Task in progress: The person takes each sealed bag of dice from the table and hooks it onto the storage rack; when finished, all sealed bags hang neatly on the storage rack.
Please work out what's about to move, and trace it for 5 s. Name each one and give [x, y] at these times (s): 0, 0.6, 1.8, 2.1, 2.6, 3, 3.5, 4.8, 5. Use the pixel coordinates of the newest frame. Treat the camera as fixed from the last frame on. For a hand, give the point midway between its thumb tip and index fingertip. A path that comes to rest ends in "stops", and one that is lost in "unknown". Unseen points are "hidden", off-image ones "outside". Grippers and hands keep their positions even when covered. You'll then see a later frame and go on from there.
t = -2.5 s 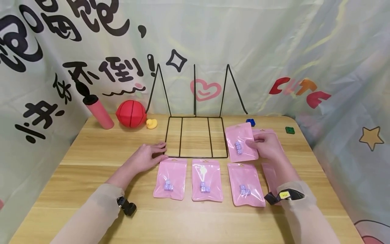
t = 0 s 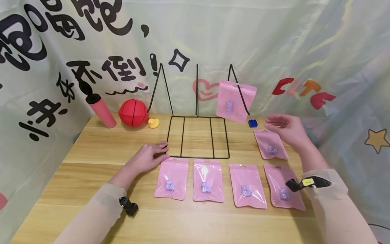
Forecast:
pink sealed bag of dice: [271, 144] [271, 144] [268, 138] [256, 138] [242, 122] [238, 113] stops
right hand: [270, 122] [286, 145] [280, 142] [268, 140] [255, 128] [250, 119] [259, 122] [301, 177] [301, 182]

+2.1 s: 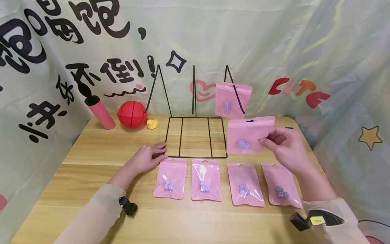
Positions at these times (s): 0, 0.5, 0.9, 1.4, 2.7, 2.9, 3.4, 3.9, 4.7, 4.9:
pink sealed bag of dice: [249, 136] [237, 121] [232, 112] stops
pink sealed bag of dice: [280, 185] [280, 185] [280, 185] [280, 185] [280, 185] [280, 185] [272, 183] [272, 171] [232, 149] [219, 147]
right hand: [263, 138] [251, 127] [246, 118] [255, 121] [297, 175] [297, 181] [293, 182] [295, 172] [254, 149] [242, 148]

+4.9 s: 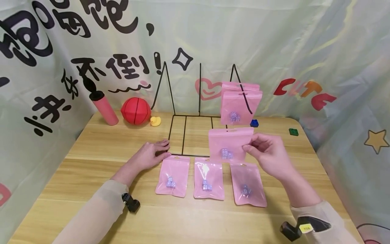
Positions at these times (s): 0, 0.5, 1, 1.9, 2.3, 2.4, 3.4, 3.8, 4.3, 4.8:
pink sealed bag of dice: [230, 145] [203, 135] [195, 126] [197, 105] [196, 101] [196, 101] [200, 97] stops
right hand: [248, 148] [225, 139] [215, 131] [215, 109] [215, 106] [215, 106] [233, 138] [250, 153] [265, 175] [261, 182]

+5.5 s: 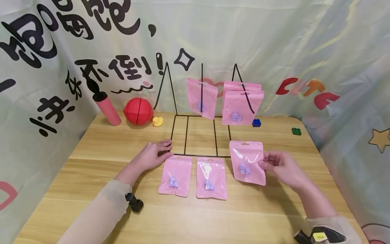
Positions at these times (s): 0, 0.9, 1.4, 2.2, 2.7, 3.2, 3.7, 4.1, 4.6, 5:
pink sealed bag of dice: [247, 163] [216, 141] [201, 131] [201, 116] [200, 113] stops
right hand: [263, 165] [234, 143] [219, 133] [216, 119] [216, 115] [222, 118] [229, 130] [230, 145] [228, 149] [230, 151]

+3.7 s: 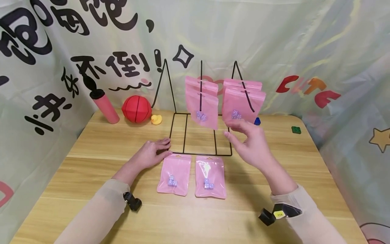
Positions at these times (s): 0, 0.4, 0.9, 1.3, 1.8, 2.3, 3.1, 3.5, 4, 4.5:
pink sealed bag of dice: [174, 175] [174, 175] [174, 175] [174, 175] [174, 175] [174, 175] [179, 180] [179, 180] [180, 174] [169, 152]
right hand: [229, 129] [229, 144] [227, 148] stops

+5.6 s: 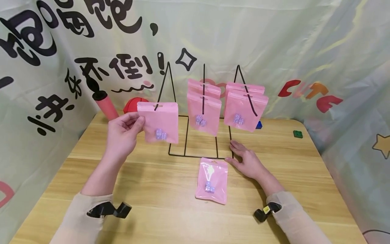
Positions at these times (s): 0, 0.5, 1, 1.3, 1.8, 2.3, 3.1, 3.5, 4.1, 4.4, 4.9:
pink sealed bag of dice: [160, 123] [163, 111] [165, 101] stops
pink sealed bag of dice: [212, 181] [212, 181] [212, 181] [212, 181] [212, 181] [212, 181] [212, 181] [212, 181] [209, 177] [206, 171] [188, 155]
left hand: [147, 117] [151, 105] [154, 95] [154, 97] [150, 112] [168, 140] [198, 167] [204, 172] [202, 170] [197, 164] [177, 151]

